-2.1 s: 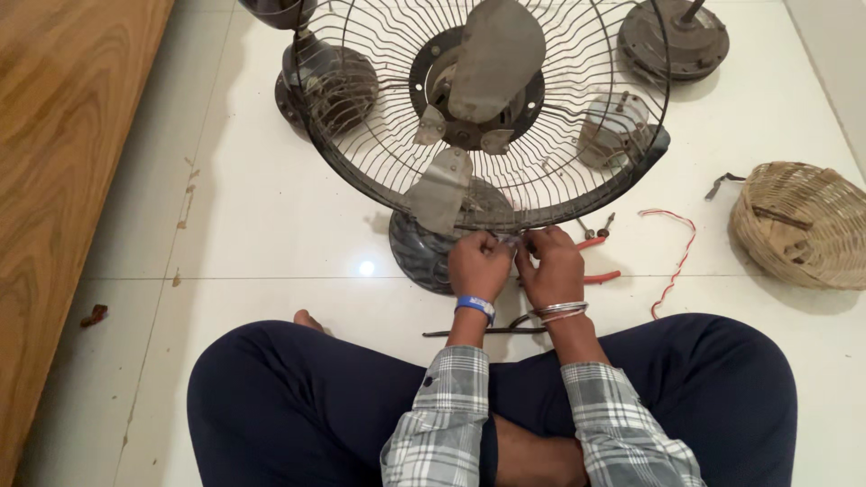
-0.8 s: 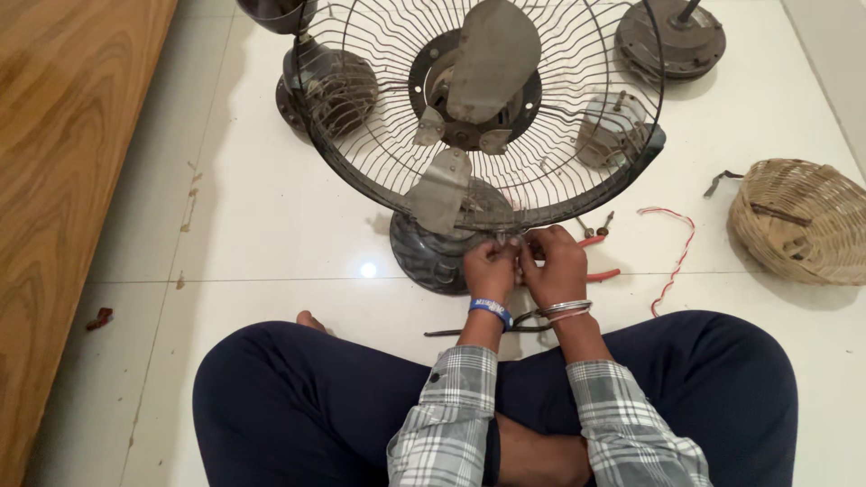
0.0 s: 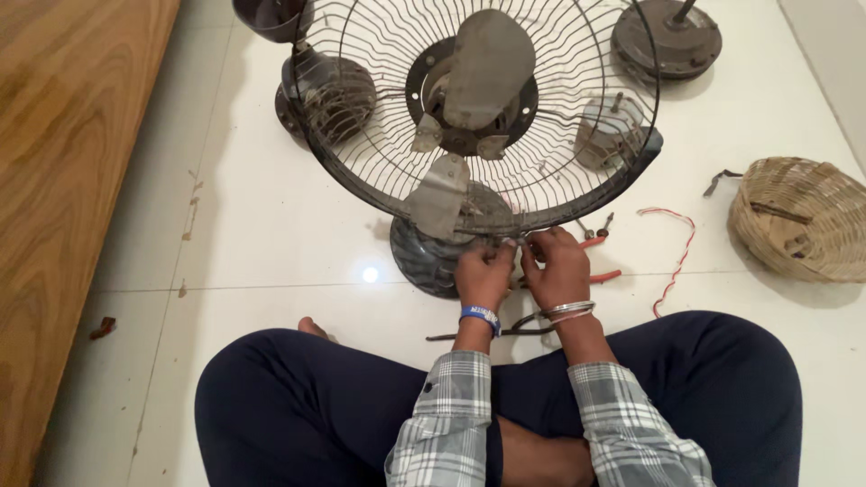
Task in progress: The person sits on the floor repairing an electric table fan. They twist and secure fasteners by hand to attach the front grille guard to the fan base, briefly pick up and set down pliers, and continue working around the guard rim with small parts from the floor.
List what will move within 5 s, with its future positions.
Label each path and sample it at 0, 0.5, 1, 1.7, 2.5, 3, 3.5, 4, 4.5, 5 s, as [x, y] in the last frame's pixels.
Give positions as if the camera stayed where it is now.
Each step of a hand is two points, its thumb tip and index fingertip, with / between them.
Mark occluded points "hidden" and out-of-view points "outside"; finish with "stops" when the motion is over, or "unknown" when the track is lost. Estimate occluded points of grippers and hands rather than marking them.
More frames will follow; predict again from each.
grey-purple cloth strip: [509, 245] [509, 246] [520, 264] [508, 242] [511, 243] [518, 240] [541, 256] [527, 267] [514, 253] [521, 249]
left hand: [511, 238]/[505, 258] [512, 239]/[513, 254] [513, 262]/[509, 275] [492, 236]/[494, 239] [499, 242]/[490, 231] [506, 248]/[504, 248] [516, 241]/[520, 238] [524, 248]/[523, 237] [530, 261]/[499, 248] [514, 258]/[508, 255]
right hand: [526, 249]/[530, 245] [526, 249]/[532, 244] [534, 238]/[538, 235] [528, 243]/[533, 226] [541, 233]/[543, 239] [536, 228]/[532, 219] [583, 240]/[561, 253] [524, 305]/[518, 312] [525, 248]/[519, 249] [540, 244]/[540, 252]

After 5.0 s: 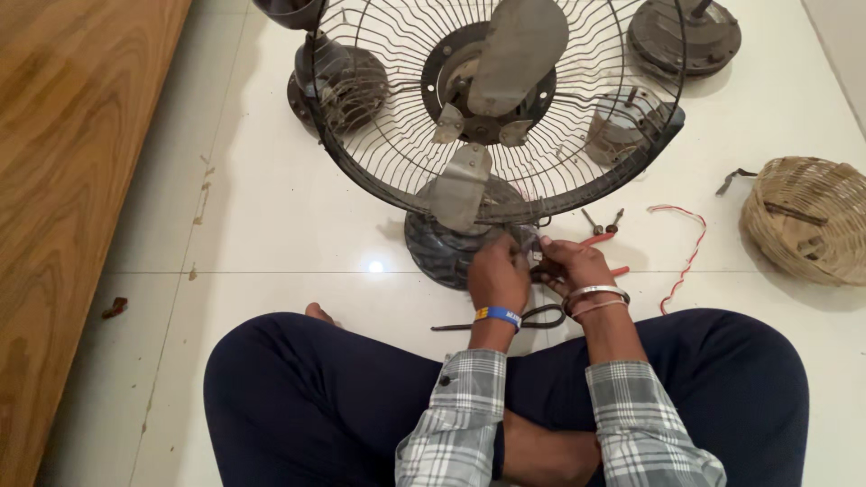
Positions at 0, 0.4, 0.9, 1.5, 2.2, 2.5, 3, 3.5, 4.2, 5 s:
grey-purple cloth strip: [528, 245] [546, 287] [533, 292] [543, 292] [562, 165] [550, 172] [539, 190] hidden hidden [356, 249]
left hand: [520, 253]/[515, 250] [538, 250]/[543, 259] [525, 253]/[535, 261] [521, 256]/[520, 251] [405, 247]/[411, 245] [308, 150]/[314, 151] [425, 158]/[457, 157] [454, 194]/[478, 199] [422, 153]/[447, 146] [314, 289]/[303, 290]
right hand: [547, 240]/[546, 248] [543, 246]/[551, 246] [520, 261]/[512, 255] [546, 247]/[553, 244] [566, 128]/[549, 116] [561, 134]/[544, 130] [574, 147]/[549, 134] [566, 150]/[543, 143] [572, 141]/[549, 142] [644, 181]/[637, 182]

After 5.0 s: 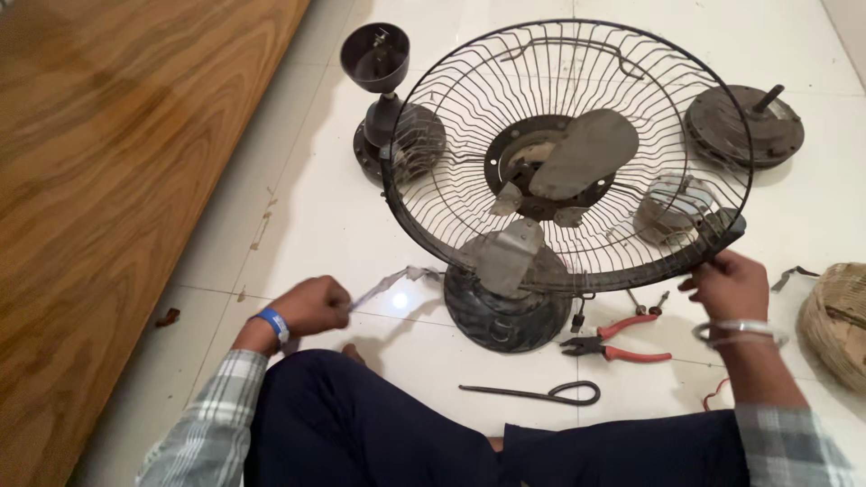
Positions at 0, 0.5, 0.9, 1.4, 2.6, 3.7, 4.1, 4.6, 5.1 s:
grey-purple cloth strip: [388, 284] [490, 344] [520, 374] [489, 378] [392, 291] stops
short black tie wire: [580, 310] [580, 310] [580, 310] [580, 310] [591, 298] [579, 307] [577, 306] [587, 309] [598, 320]
left hand: [344, 319]/[333, 319] [510, 433]/[495, 421] [515, 409]/[511, 399] [471, 301]/[464, 288] [564, 307]/[566, 295] [556, 301]/[548, 298] [555, 299]/[553, 298] [560, 321]/[559, 317] [585, 321]/[580, 322]
right hand: [691, 257]/[683, 256] [511, 337]/[498, 330] [508, 349]/[499, 334] [499, 348]/[503, 340] [591, 302]/[592, 291] [580, 308]/[578, 290] [575, 307]/[578, 290] [594, 298]/[591, 297] [603, 291]/[598, 291]

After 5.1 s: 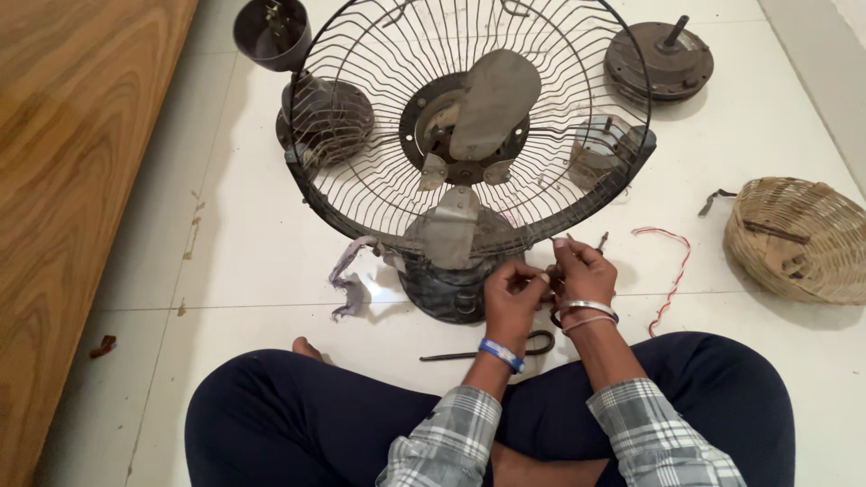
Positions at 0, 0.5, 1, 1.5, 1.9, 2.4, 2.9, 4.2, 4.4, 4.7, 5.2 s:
short black tie wire: [547, 272] [530, 247] [535, 237] [538, 248] [532, 246] [529, 243] [534, 261] stops
left hand: [545, 276]/[541, 278] [514, 249]/[506, 242] [518, 240]/[511, 234] [530, 243]/[514, 255] [519, 237]/[519, 230] [510, 230]/[518, 225] [519, 282]/[522, 284] [503, 270]/[497, 256] [502, 261]/[497, 259] stops
right hand: [559, 244]/[555, 245] [542, 244]/[532, 247] [544, 263]/[533, 247] [559, 244]/[552, 244] [550, 247]/[550, 240] [547, 243]/[548, 243] [550, 253]/[540, 246] [548, 260]/[556, 273] [536, 272]/[549, 280] [523, 285]/[531, 282] [535, 289]/[539, 282]

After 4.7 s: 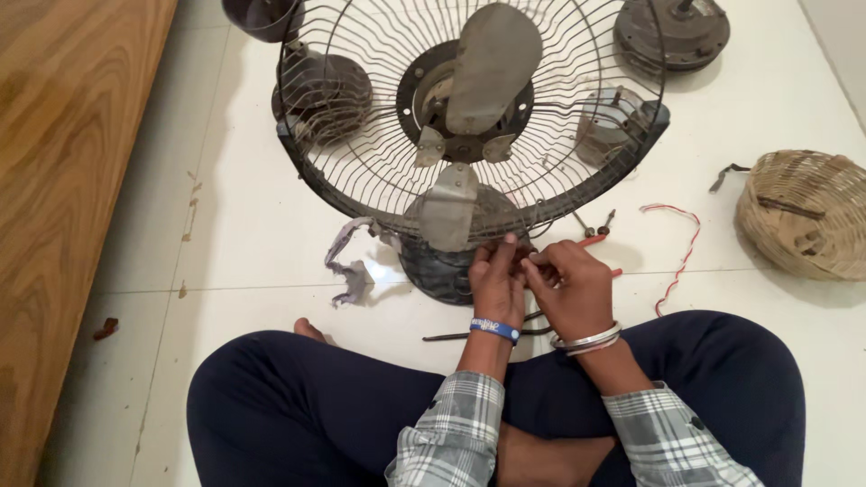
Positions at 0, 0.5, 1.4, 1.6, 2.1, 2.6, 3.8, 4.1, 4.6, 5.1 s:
short black tie wire: [534, 237] [540, 238] [533, 231] [536, 230] [534, 231] [533, 229] [532, 225] [531, 224] [540, 226] [575, 222]
left hand: [509, 238]/[505, 241] [505, 240]/[500, 246] [509, 239]/[502, 235] [508, 240]/[507, 235] [507, 240]/[503, 239] [506, 237]/[504, 240] [506, 241]/[506, 252] [505, 250]/[493, 232] [521, 259]/[521, 252] [550, 248]/[531, 229]
right hand: [526, 265]/[535, 262] [539, 269]/[543, 262] [521, 241]/[524, 240] [530, 240]/[528, 238] [522, 241]/[521, 239] [520, 244]/[520, 240] [515, 238]/[527, 247] [511, 243]/[519, 245] [527, 251]/[535, 243] [596, 228]/[597, 228]

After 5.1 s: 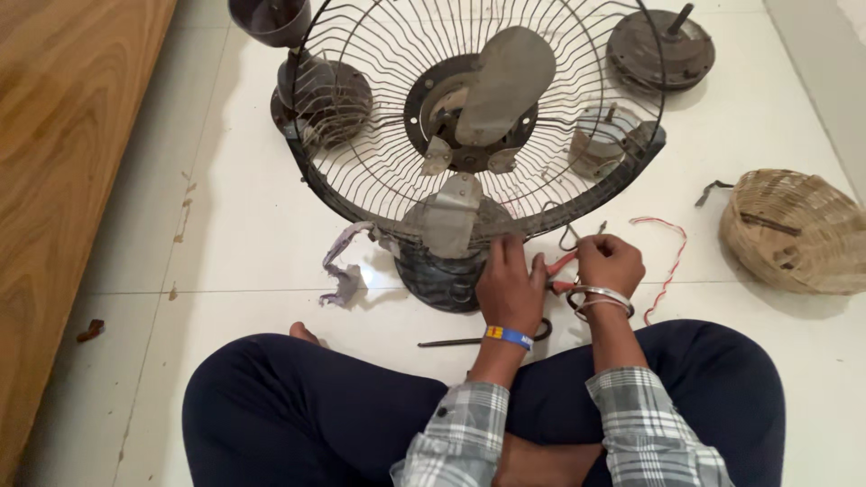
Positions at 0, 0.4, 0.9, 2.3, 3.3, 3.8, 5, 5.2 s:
short black tie wire: [564, 233] [557, 234] [555, 227] [534, 263] [528, 289] [525, 289] [527, 279] [529, 281]
left hand: [540, 257]/[522, 238] [518, 258]/[516, 251] [512, 258]/[518, 242] [539, 298]/[531, 294] [514, 265]/[521, 260] [502, 262]/[503, 264] [523, 234]/[515, 240] [519, 248]/[510, 256]
right hand: [584, 238]/[586, 239] [581, 230]/[576, 225] [583, 200]/[571, 195] [538, 240]/[533, 241] [538, 279]/[535, 250] [541, 277]/[531, 248] [537, 279]/[526, 258] [537, 291]/[529, 279]

